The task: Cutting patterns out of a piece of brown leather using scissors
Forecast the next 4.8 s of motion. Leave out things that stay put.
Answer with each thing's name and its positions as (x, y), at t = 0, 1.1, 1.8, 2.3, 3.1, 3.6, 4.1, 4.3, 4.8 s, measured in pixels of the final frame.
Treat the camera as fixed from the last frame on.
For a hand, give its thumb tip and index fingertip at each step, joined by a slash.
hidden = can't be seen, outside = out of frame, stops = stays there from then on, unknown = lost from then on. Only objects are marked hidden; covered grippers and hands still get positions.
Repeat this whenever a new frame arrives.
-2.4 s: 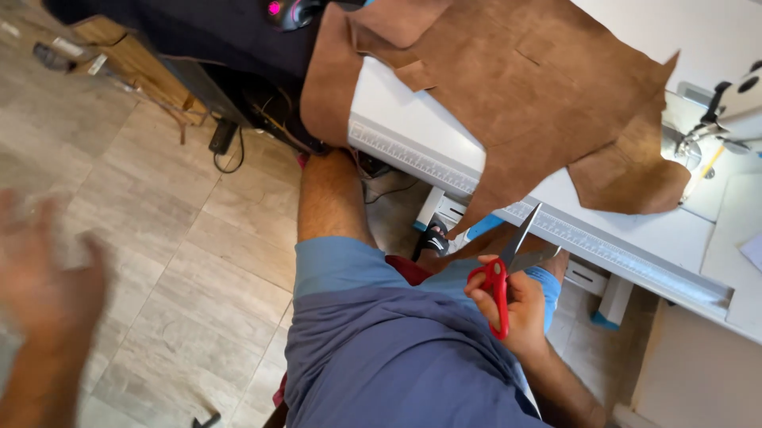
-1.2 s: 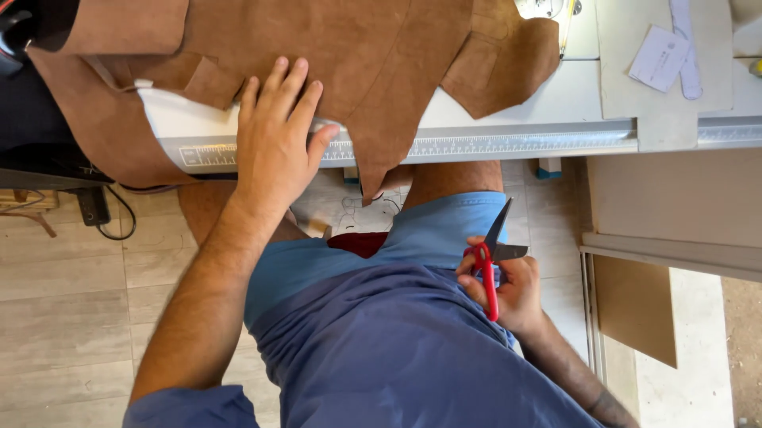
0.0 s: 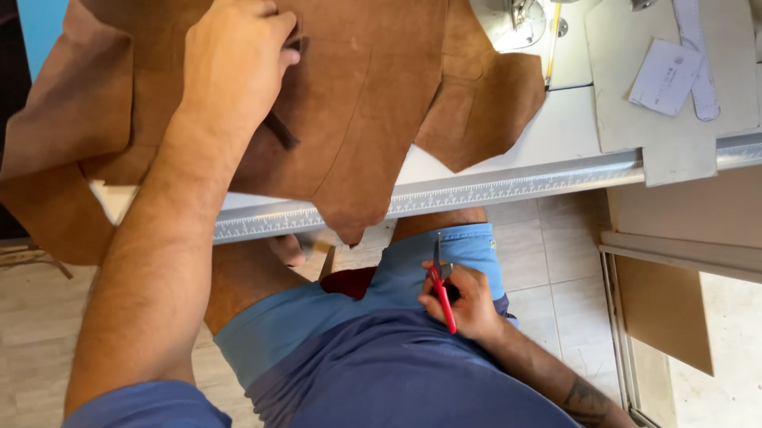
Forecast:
red-handled scissors: (438, 278) (434, 270) (439, 274) (376, 330) (395, 285) (392, 283) (399, 281) (400, 287) (396, 275)
large brown leather piece: (304, 101) hidden (233, 185) (245, 171) (260, 165) (283, 144) (284, 158) (294, 157) (300, 178)
right hand: (417, 295)/(421, 276) (414, 291)/(420, 271) (417, 300)/(422, 275) (375, 364)/(363, 340) (385, 323)/(379, 303) (380, 319)/(375, 296) (391, 319)/(382, 296) (391, 322)/(384, 299) (384, 306)/(383, 287)

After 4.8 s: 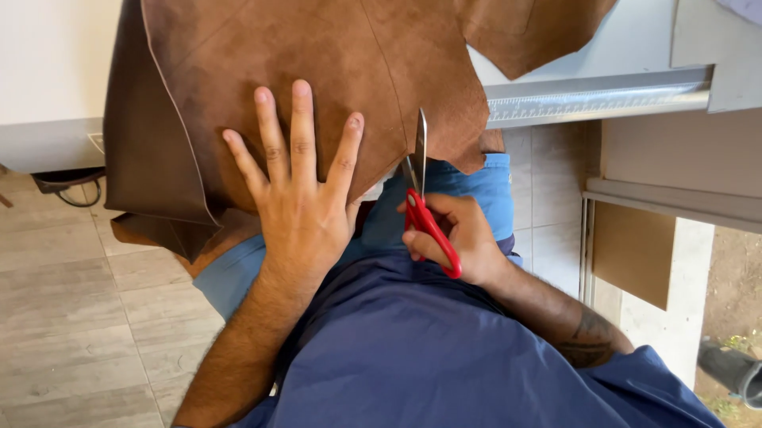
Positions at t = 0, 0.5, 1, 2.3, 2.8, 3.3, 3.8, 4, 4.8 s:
red-handled scissors: (417, 203) (413, 197) (412, 197) (413, 199) (414, 203) (413, 206) (415, 189) (414, 188) (413, 195)
large brown leather piece: (310, 71) (303, 92) (302, 98) (302, 101) (303, 106) stops
left hand: (387, 171)/(360, 113) (359, 160)/(362, 118) (355, 156)/(362, 117) (359, 161)/(361, 121) (353, 161)/(361, 122) (343, 161)/(361, 124) (343, 164)/(363, 127) (339, 165)/(362, 129) (338, 168)/(361, 133)

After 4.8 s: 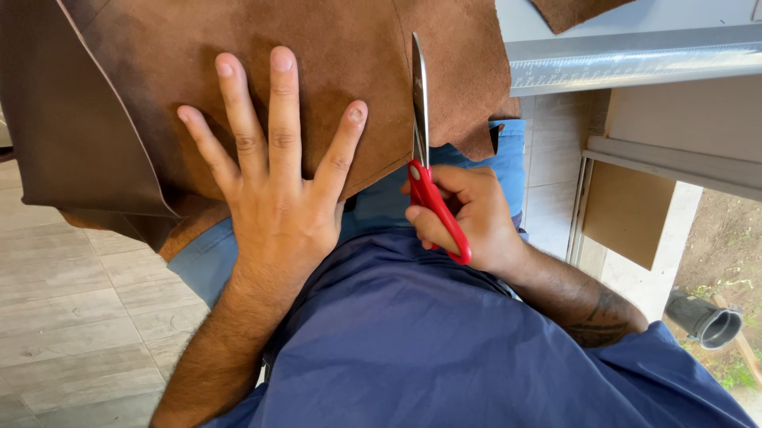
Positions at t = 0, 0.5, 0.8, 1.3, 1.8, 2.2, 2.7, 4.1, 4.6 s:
red-handled scissors: (420, 172) (424, 162) (423, 163) (424, 165) (426, 160) (427, 162) (429, 160) (432, 157) (434, 155)
large brown leather piece: (280, 69) (282, 68) (285, 70) (285, 71) (289, 75) (290, 75) (294, 80) (296, 93) (298, 89)
left hand: (332, 145)/(362, 100) (330, 154)/(365, 113) (332, 156)/(363, 113) (334, 159)/(366, 121) (339, 170)/(371, 135) (335, 170)/(370, 135) (339, 182)/(375, 151) (347, 221)/(376, 184) (348, 216)/(374, 178)
right hand: (408, 209)/(406, 198) (406, 201)/(422, 209) (408, 198)/(422, 206) (414, 207)/(423, 210) (413, 198)/(423, 203) (416, 199)/(433, 205) (417, 203)/(429, 209) (406, 195)/(423, 202) (411, 191)/(423, 201)

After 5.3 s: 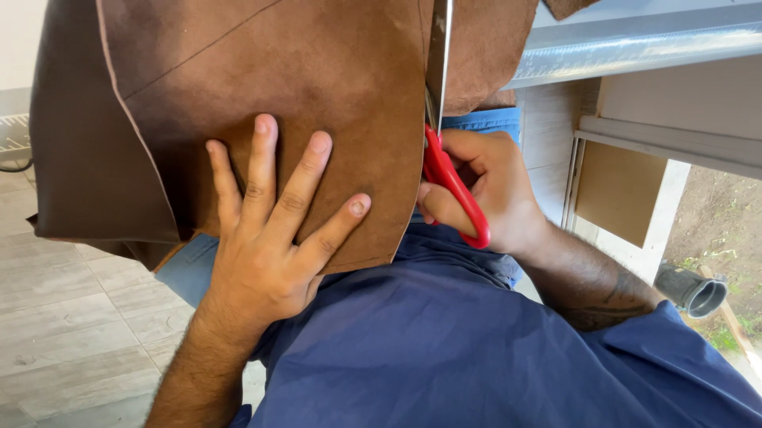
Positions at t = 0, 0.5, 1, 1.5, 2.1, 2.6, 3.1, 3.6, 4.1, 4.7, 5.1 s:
red-handled scissors: (432, 141) (431, 141) (434, 141) (436, 126) (437, 137) (433, 152) (434, 141) (438, 146) (440, 132) stops
large brown leather piece: (292, 93) (288, 94) (290, 94) (292, 94) (299, 71) (339, 57) (342, 73) (346, 73) (347, 71) stops
left hand: (337, 229)/(368, 195) (334, 229)/(366, 197) (332, 228)/(366, 197) (333, 231)/(365, 199) (371, 325)/(371, 200) (407, 100)/outside (394, 101)/outside (391, 101)/outside (394, 105)/outside (392, 106)/outside (386, 114)/(360, 1)
right hand: (409, 188)/(423, 193) (417, 182)/(432, 191) (414, 183)/(432, 194) (420, 171)/(439, 185) (427, 179)/(449, 188) (424, 188)/(444, 191) (421, 182)/(437, 181) (430, 184)/(429, 176) (431, 180)/(423, 158) (433, 171)/(426, 159) (430, 172)/(424, 161)

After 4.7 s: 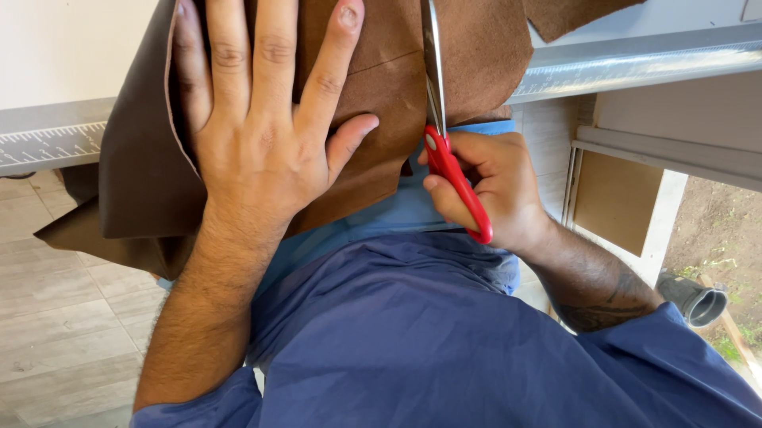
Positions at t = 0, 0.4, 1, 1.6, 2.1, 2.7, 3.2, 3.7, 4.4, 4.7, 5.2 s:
red-handled scissors: (436, 143) (435, 146) (458, 167) (515, 169) (447, 237) (439, 180) (415, 200) (364, 262) (412, 227) (433, 228) (445, 256)
large brown leather piece: (351, 86) (352, 82) (338, 26) (429, 76) outside outside outside outside outside outside outside
left hand: (388, 120)/(354, 9) (383, 127)/(358, 22) (145, 193)/outside outside unknown
right hand: (429, 181)/(423, 170) (427, 182)/(421, 171) (451, 207)/(446, 190) (502, 212)/(490, 195) (431, 273)/(416, 268) (422, 221)/(408, 211) (399, 244)/(383, 236) (356, 307)/(342, 295) (396, 268)/(382, 256) (419, 269)/(407, 257) (445, 309)/(417, 289)

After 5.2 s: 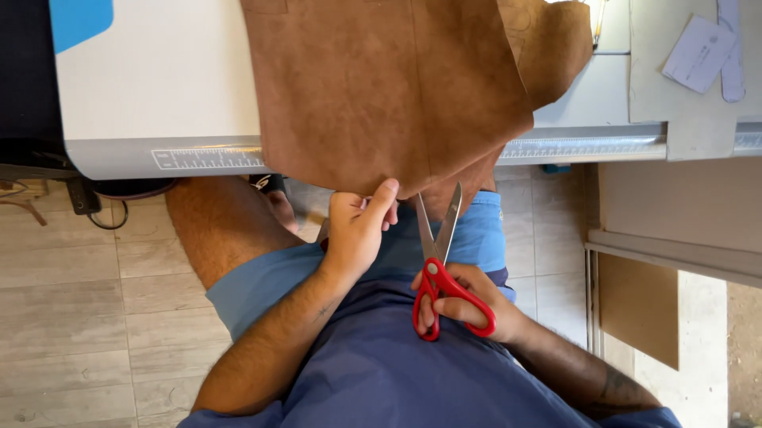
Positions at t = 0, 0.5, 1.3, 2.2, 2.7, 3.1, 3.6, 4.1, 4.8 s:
red-handled scissors: (433, 269) (440, 268) (445, 230) (450, 246) (450, 249) (448, 252) (445, 255) (441, 258) (436, 247)
large brown leather piece: (381, 89) (388, 106) (394, 118) (376, 159) (373, 174) (371, 178) (367, 180) stops
left hand: (395, 182)/(397, 217) (429, 207)/(423, 193) (436, 182)/(430, 161) (426, 195)/(422, 179) (428, 197)/(419, 176) (428, 197)/(420, 179) (424, 198)/(416, 178) (421, 198)/(411, 179) (420, 197)/(408, 179)
right hand: (431, 310)/(412, 297) (435, 304)/(435, 301) (433, 262)/(441, 256) (437, 269)/(448, 264) (442, 275)/(438, 261) (441, 275)/(437, 262) (437, 276)/(435, 269) (435, 279)/(432, 270) (428, 277)/(425, 261)

